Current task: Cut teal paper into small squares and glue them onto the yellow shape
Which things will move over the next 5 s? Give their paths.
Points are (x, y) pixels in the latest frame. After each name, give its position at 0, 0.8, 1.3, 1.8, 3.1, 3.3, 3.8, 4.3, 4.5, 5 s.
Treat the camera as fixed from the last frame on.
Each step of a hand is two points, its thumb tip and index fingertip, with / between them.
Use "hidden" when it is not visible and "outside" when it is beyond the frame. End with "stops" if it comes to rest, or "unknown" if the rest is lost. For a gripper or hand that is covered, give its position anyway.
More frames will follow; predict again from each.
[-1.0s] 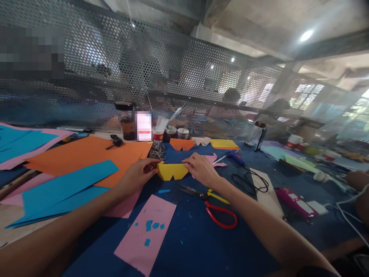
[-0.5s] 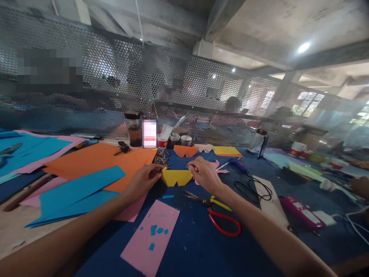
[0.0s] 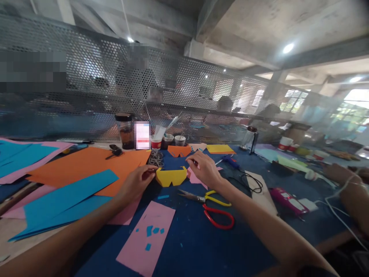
left hand: (156, 173)/(159, 169) (155, 169)/(155, 166) (143, 154)/(140, 150) unknown
right hand: (190, 161)/(188, 164) (201, 179)/(198, 182) (200, 182)/(195, 184) (198, 184)/(194, 186) (194, 190)/(191, 193) (194, 190)/(190, 193) (194, 191)/(190, 194) stops

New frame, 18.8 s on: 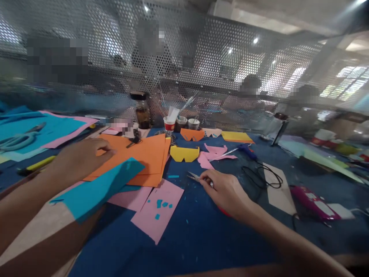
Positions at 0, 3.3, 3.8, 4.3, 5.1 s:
blue hot glue gun: (247, 152) (250, 149) (269, 138) (265, 124) (233, 142)
left hand: (119, 153)/(117, 154) (146, 172)/(148, 169) (146, 172)/(149, 169) (148, 171)/(151, 168) (174, 151)/(177, 144)
right hand: (203, 180)/(201, 181) (250, 154)/(254, 149) (272, 142)/(273, 139) (267, 130)/(268, 135) (225, 153)/(224, 152)

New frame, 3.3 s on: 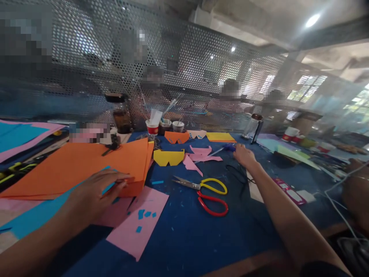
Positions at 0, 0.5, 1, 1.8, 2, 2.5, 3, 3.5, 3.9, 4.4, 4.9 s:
blue hot glue gun: (232, 148) (248, 137) (243, 125) (215, 143) (209, 149) (203, 154) (197, 164) (196, 172) (192, 179) (194, 173) (193, 174)
left hand: (125, 182)/(128, 178) (126, 182)/(130, 178) (127, 180)/(131, 177) (158, 156)/(161, 148) (160, 156)/(162, 152) (162, 153)/(160, 154) (157, 161)/(154, 160) (158, 161)/(156, 161) (158, 162)/(157, 162) (158, 165)/(160, 162) (161, 167)/(160, 164)
right hand: (233, 153)/(236, 149) (251, 141)/(252, 138) (244, 130)/(246, 135) (208, 154)/(207, 154) (201, 161)/(199, 158) (197, 166)/(195, 165) (192, 177)/(189, 170) (189, 186)/(186, 179) (188, 194)/(188, 185) (191, 184)/(193, 181) (191, 185)/(194, 181)

